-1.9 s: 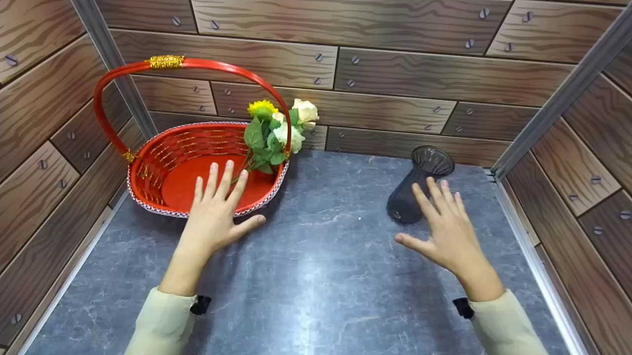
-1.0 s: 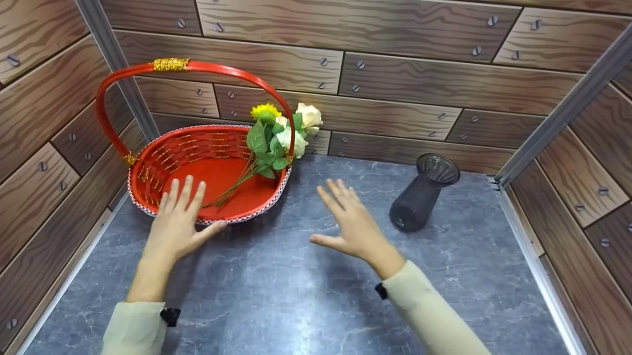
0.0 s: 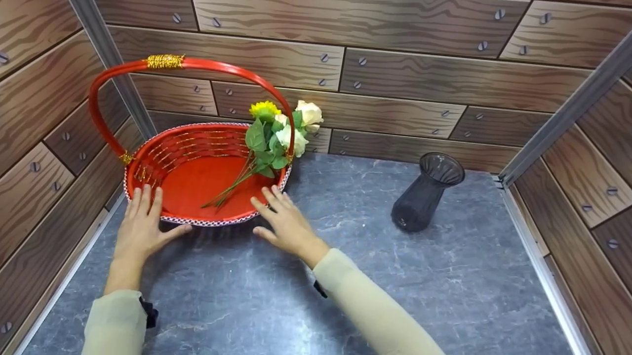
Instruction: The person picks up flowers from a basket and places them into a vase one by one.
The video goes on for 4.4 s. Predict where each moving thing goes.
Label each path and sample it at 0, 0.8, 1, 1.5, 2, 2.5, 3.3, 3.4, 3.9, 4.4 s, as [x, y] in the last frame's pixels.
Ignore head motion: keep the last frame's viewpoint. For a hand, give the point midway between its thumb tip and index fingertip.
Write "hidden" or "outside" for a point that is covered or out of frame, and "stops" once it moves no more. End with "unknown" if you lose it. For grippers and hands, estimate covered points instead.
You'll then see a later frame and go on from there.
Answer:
red wicker basket: [205, 173] [207, 171] [207, 171] [213, 172] [222, 173] [228, 174] [231, 175] [233, 176] [235, 176] [242, 177]
right hand: [265, 217] [271, 209] [271, 208] [278, 208] [287, 210] [291, 212] [294, 215] [294, 215] [298, 216] [304, 218]

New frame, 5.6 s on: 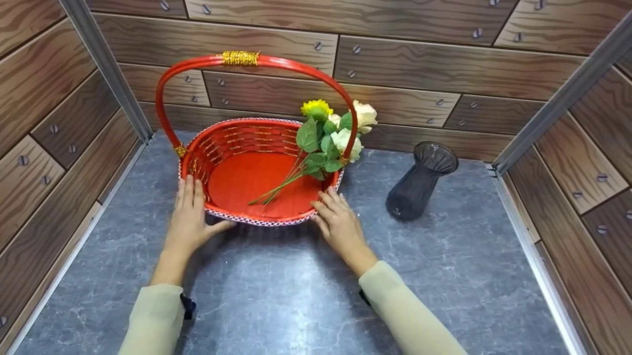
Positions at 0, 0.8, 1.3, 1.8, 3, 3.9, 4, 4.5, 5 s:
right hand: [321, 214] [327, 212] [327, 212] [329, 210] [318, 180] [316, 175] [316, 175] [310, 173] [307, 174]

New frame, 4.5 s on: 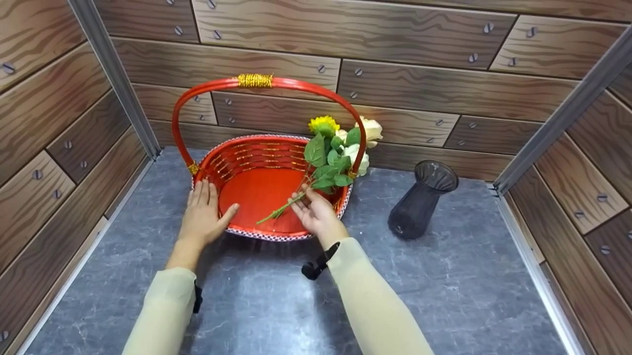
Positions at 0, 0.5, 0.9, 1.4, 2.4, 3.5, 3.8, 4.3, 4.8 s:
white rose with stem: [326, 180] [319, 177] [310, 177] [312, 177] [316, 182] [349, 199] [362, 200] [383, 190] [393, 182]
right hand: [314, 190] [311, 191] [307, 193] [308, 193] [315, 203] [347, 227] [359, 227] [378, 214] [394, 210]

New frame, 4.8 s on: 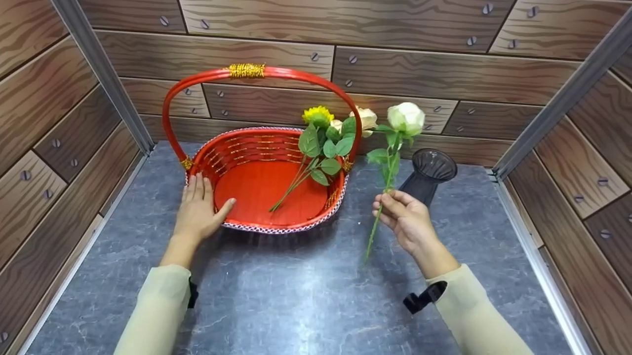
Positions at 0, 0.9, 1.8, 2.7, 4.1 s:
white rose with stem: [390, 173] [422, 159] [464, 132] [495, 104] [471, 118]
right hand: [392, 200] [417, 180] [450, 154] [475, 130] [457, 145]

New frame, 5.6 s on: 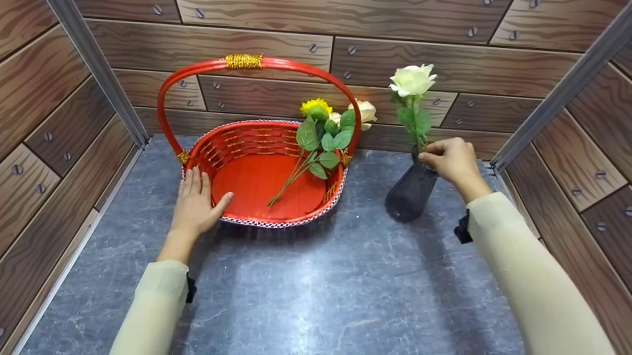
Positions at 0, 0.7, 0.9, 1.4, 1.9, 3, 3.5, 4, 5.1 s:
white rose with stem: [416, 130] [417, 142] [419, 152] stops
right hand: [426, 159] [431, 158] [431, 158] [401, 161] [357, 170] [316, 173] [315, 174] [316, 176] [311, 178]

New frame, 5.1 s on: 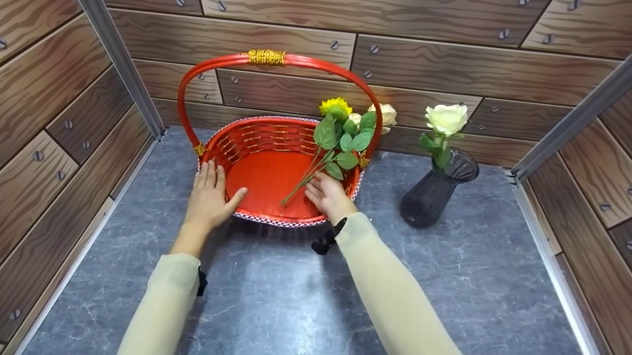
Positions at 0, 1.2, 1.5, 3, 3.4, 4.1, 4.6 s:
pale peach rose with stem: [346, 148] [338, 142] [336, 139] [323, 137] [325, 143] [337, 154] [349, 156]
right hand: [325, 178] [323, 177] [321, 177] [323, 178] [332, 188] [367, 204] [385, 201]

